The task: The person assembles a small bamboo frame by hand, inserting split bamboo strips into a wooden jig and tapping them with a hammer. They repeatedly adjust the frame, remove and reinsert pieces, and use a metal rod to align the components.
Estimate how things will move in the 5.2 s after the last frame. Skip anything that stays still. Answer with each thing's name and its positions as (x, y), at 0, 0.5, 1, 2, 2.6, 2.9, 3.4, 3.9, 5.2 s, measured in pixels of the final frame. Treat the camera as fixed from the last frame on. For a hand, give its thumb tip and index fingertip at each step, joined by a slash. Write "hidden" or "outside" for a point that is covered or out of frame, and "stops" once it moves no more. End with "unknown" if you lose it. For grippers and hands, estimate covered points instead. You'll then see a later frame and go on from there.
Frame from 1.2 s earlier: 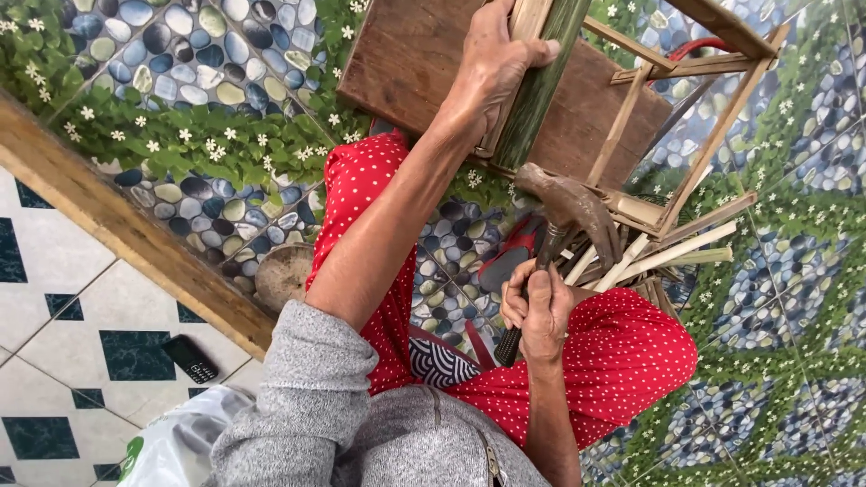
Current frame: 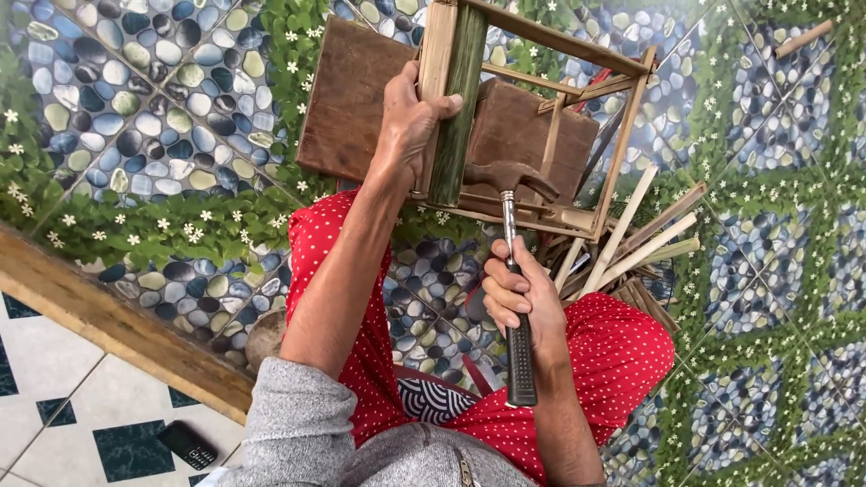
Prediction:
claw hammer with black grip: (511, 250) (641, 254) (558, 183) (561, 172) stops
right hand: (516, 239)/(502, 252) (642, 255)/(614, 251) (562, 185)/(564, 182) (467, 27)/(474, 38) (445, 20)/(465, 49) (449, 19)/(458, 41) (452, 27)/(459, 33) (463, 32)/(465, 38) (502, 12)/(487, 37)

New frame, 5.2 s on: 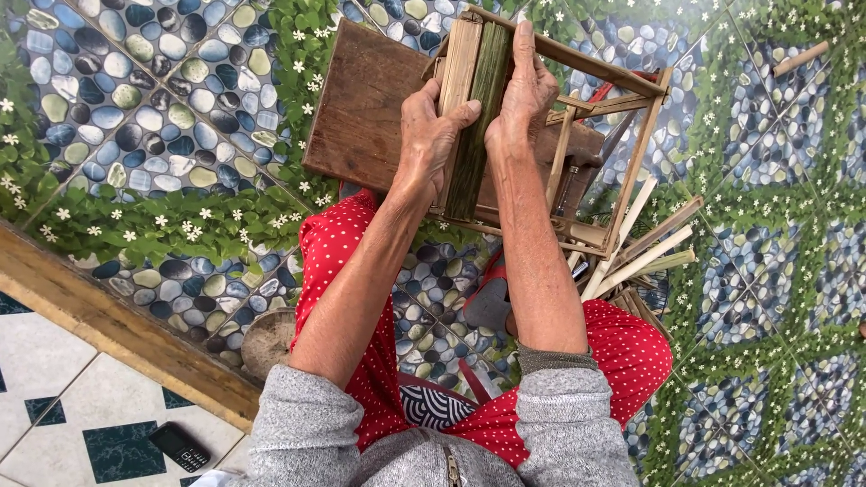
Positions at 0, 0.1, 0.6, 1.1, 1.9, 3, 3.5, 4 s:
left hand: (479, 106)/(469, 82) (479, 106)/(469, 83) (480, 104)/(468, 77) (481, 101)/(467, 72) (480, 103)/(465, 72) (476, 107)/(461, 89) (463, 98)/(440, 70) (439, 91)/(428, 60)
right hand: (525, 30)/(507, 52) (525, 29)/(506, 49) (525, 28)/(508, 47) (529, 32)/(521, 61) (479, 183)/(497, 143) (636, 189)/(623, 165) (644, 185)/(628, 167) (656, 187)/(648, 175)

